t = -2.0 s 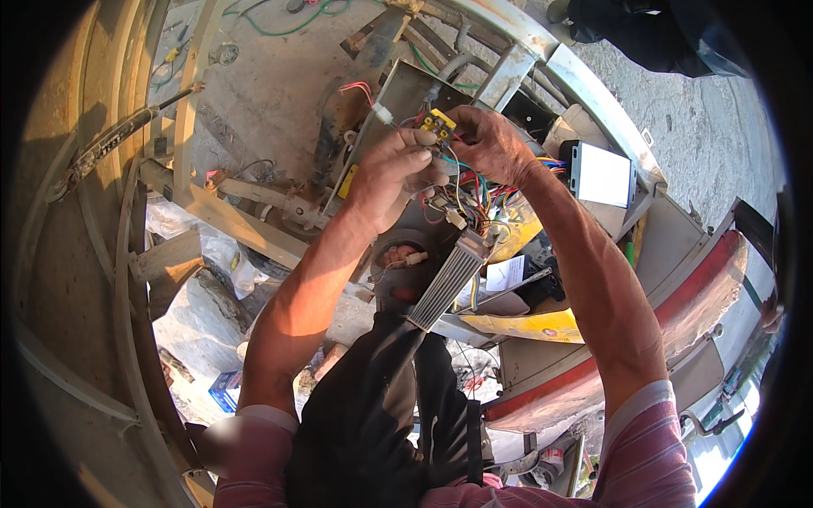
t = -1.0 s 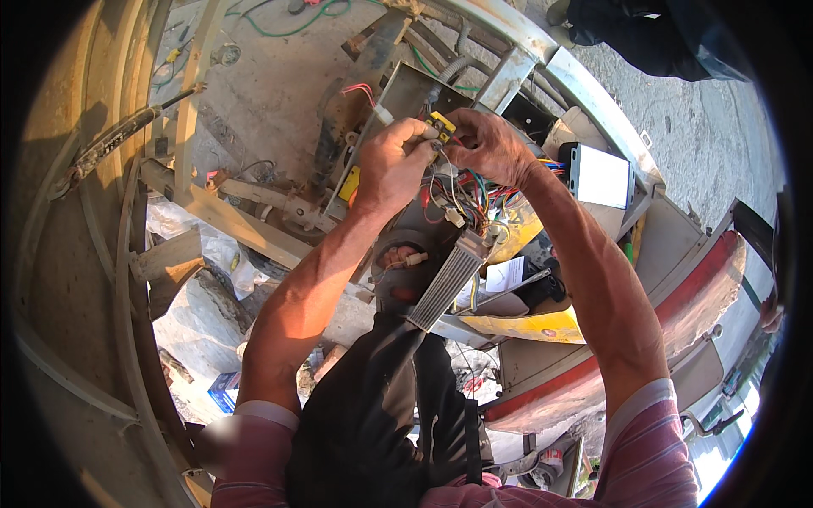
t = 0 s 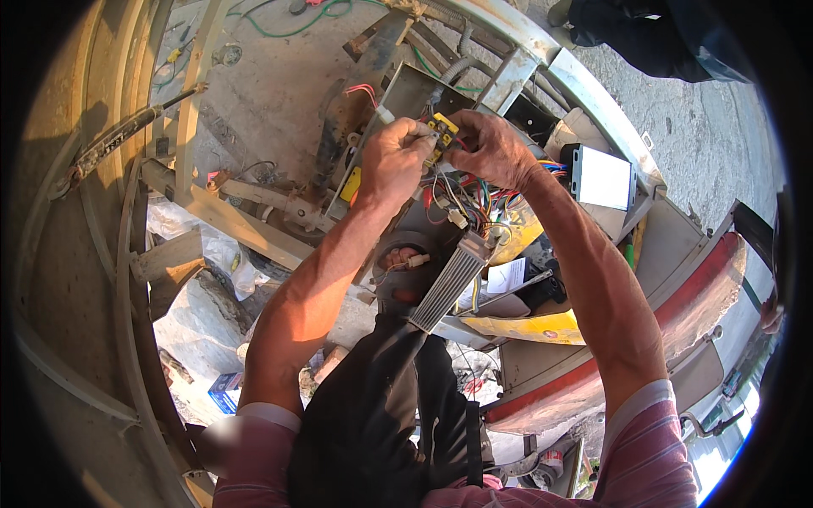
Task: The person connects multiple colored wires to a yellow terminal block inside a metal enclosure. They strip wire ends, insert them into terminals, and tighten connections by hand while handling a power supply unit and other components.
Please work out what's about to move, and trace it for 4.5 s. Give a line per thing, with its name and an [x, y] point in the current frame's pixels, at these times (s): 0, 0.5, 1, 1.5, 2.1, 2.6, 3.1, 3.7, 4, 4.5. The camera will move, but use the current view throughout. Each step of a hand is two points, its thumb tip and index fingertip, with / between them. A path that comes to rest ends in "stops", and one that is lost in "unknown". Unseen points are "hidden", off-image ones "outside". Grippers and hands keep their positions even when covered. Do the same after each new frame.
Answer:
wire harness with orange sleeve and white plug: hidden hidden hidden [347, 186] hidden hidden [383, 155] [381, 158] [370, 183] [367, 180]
left hand: [432, 138]/[431, 136] [432, 137]/[424, 138] [435, 139]/[424, 140] [421, 139]/[415, 140] [388, 141]/[388, 137] [392, 158]/[389, 146] [379, 149]/[381, 145] [382, 148]/[378, 147] [383, 151]/[384, 153] [372, 148]/[378, 144]
right hand: [449, 156]/[450, 139] [448, 153]/[453, 141] [442, 152]/[452, 140] [447, 148]/[452, 133] [454, 147]/[456, 135] [455, 147]/[456, 134] stops

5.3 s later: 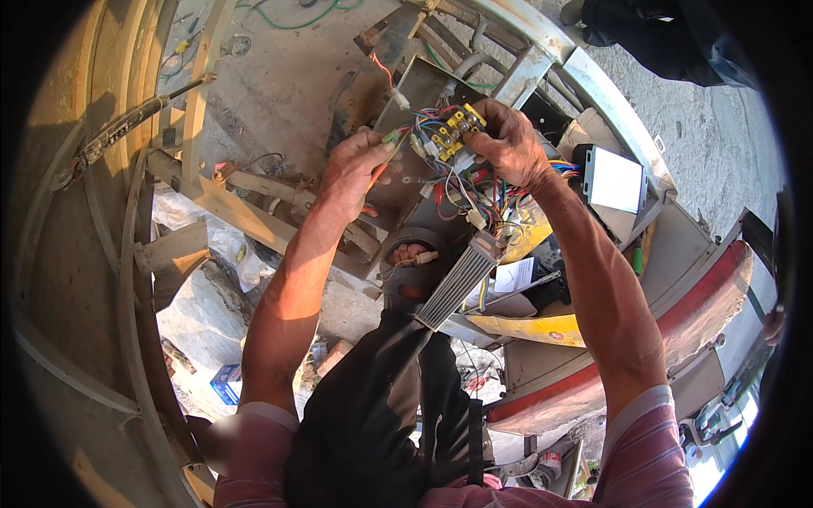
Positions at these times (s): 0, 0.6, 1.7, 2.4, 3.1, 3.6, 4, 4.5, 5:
yellow terminal block: [456, 132] [457, 133] [456, 133] [456, 135] [456, 134] [436, 134] [434, 131] [446, 130] [449, 131]
wire harness with orange sleeve and white plug: [379, 173] [391, 157] [371, 186] [366, 182] [371, 201] [360, 193] [354, 188] [382, 178] [373, 186]
left hand: [387, 142]/[392, 144] [397, 178]/[394, 170] [395, 128]/[402, 123] [412, 128]/[420, 122] [403, 128]/[410, 125] [375, 130]/[380, 129] [337, 128]/[341, 126] [389, 124]/[396, 115] [399, 117]/[405, 115]
right hand: [471, 138]/[468, 129] [468, 138]/[466, 129] [467, 139]/[467, 129] [467, 141]/[467, 132] [467, 142]/[465, 131] [444, 145]/[451, 128] [443, 142]/[446, 123] [456, 139]/[461, 130] [462, 140]/[463, 131]

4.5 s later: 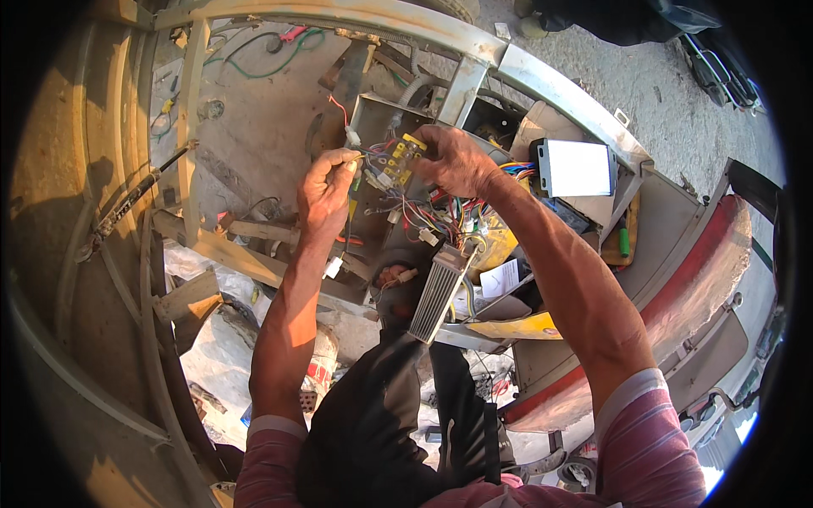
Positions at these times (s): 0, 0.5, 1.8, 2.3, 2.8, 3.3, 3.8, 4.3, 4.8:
wire harness with orange sleeve and white plug: [352, 213] [345, 221] [344, 212] [345, 238] [357, 243] [356, 236] [348, 236] stops
left hand: [349, 163]/[354, 154] [357, 156]/[362, 152] [344, 161]/[347, 154] [372, 148]/[375, 142] [379, 150]/[381, 144] [380, 149]/[382, 143] [378, 149]/[381, 143] [379, 145]/[381, 142] [380, 152]/[384, 148]

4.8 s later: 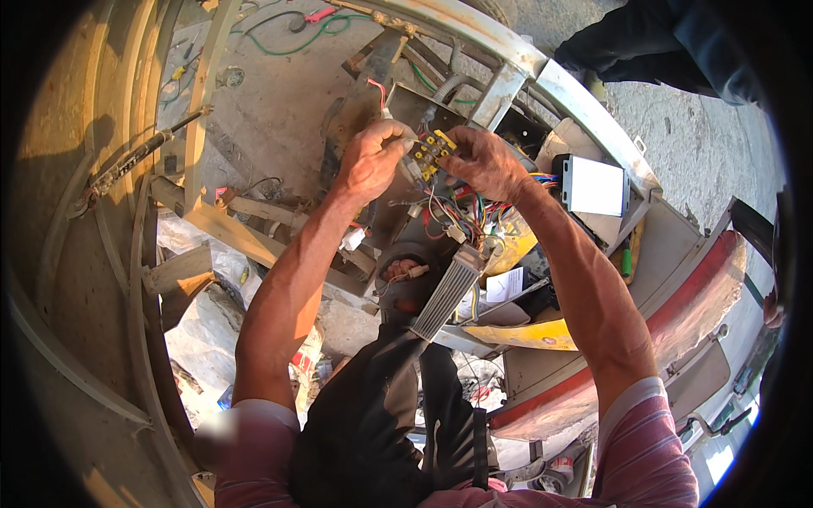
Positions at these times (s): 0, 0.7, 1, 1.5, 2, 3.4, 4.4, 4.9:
wire harness with orange sleeve and white plug: [360, 225] [363, 202] [359, 203] [370, 212] [368, 209] [372, 216] [381, 219] [382, 219]
left hand: [406, 144]/[410, 140] [376, 141]/[378, 134] [360, 155]/[361, 147] [388, 162]/[390, 155] [388, 155]/[391, 151] [390, 156]/[395, 154] [397, 157]/[404, 150] [397, 156]/[408, 149]

